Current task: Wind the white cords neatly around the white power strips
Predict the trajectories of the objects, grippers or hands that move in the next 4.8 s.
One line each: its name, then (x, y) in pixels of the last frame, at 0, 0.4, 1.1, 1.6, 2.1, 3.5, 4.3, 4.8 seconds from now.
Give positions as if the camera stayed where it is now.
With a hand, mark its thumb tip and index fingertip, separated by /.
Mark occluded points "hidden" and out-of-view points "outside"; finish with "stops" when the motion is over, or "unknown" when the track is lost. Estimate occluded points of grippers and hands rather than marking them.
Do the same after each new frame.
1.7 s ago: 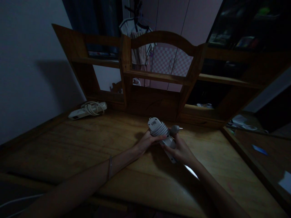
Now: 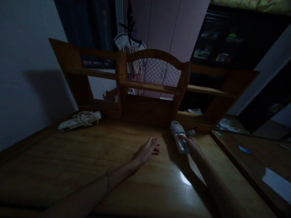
left hand: (157, 140)/(158, 141) (157, 140)/(159, 142) (158, 141)/(159, 144) (159, 142)/(161, 148) (159, 142)/(161, 149) (160, 151)/(160, 151) (161, 151)/(159, 150) (167, 160)/(170, 161)

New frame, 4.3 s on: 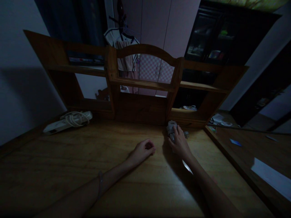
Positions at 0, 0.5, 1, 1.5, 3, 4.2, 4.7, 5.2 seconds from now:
white power strip with cream cord: (68, 122) (68, 122) (68, 122) (68, 122) (68, 122) (68, 122) (88, 121) (105, 119)
left hand: (156, 149)/(154, 148) (161, 157)/(164, 159) (164, 173)/(170, 169) (166, 175)/(170, 170) unknown

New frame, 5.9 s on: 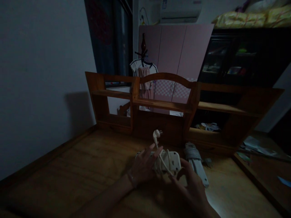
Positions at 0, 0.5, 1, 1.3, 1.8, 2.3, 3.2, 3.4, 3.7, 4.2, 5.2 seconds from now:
white power strip with cream cord: (160, 161) (159, 162) (158, 170) (159, 172) (136, 146) (132, 150) (142, 177) (146, 170) (146, 167) (148, 161) (141, 154)
left hand: (157, 167)/(161, 148) (155, 169)/(157, 144) (157, 175)/(158, 159) (158, 176)/(161, 159) (142, 144)/(145, 146) (133, 145)/(147, 138) (143, 174)/(154, 179) (145, 168)/(155, 174) (149, 164)/(155, 168) (154, 168)/(156, 154) unknown
right hand: (174, 176)/(178, 161) (179, 173)/(178, 171) (188, 169)/(191, 166) (201, 162)/(197, 160) (196, 163)/(190, 159) (188, 163)/(179, 151) unknown

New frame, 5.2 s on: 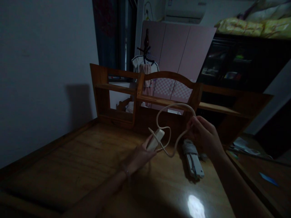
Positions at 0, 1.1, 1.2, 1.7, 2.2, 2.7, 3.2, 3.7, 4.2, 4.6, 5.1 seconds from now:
white power strip with cream cord: (152, 144) (144, 147) (140, 140) (138, 137) (159, 162) stops
right hand: (193, 119)/(189, 125) (192, 130)/(195, 130) (186, 131)/(188, 132) (174, 141)/(171, 141) (180, 162)/(176, 154) (176, 169)/(172, 167) (173, 170)/(169, 170) (173, 169)/(172, 155) (172, 166)/(170, 163) (172, 167)/(171, 165) (172, 168)/(171, 162)

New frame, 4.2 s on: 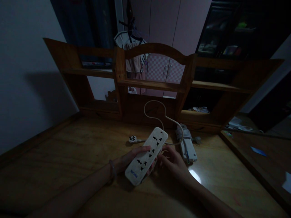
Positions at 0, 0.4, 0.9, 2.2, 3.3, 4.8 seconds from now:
white power strip with cream cord: (146, 156) (146, 155) (145, 155) (145, 154) (141, 153) (148, 171)
left hand: (149, 146)/(157, 158) (148, 145)/(156, 158) (147, 144)/(156, 157) (147, 144)/(156, 156) (143, 141)/(151, 155) (153, 152)/(165, 165)
right hand: (160, 155)/(159, 152) (160, 156)/(160, 154) (161, 157)/(160, 151) (161, 155)/(159, 150) (162, 154)/(161, 152) (170, 147)/(169, 149)

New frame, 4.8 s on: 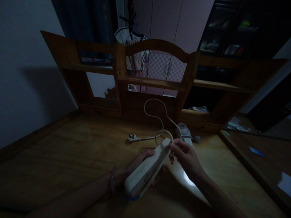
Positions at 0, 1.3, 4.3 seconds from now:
white power strip with cream cord: (148, 169) (151, 172) (120, 161)
left hand: (153, 151)/(164, 163) (158, 173)/(165, 167) (113, 166)/(134, 147)
right hand: (171, 146)/(169, 148) (177, 142)/(176, 145) (137, 141)/(134, 142)

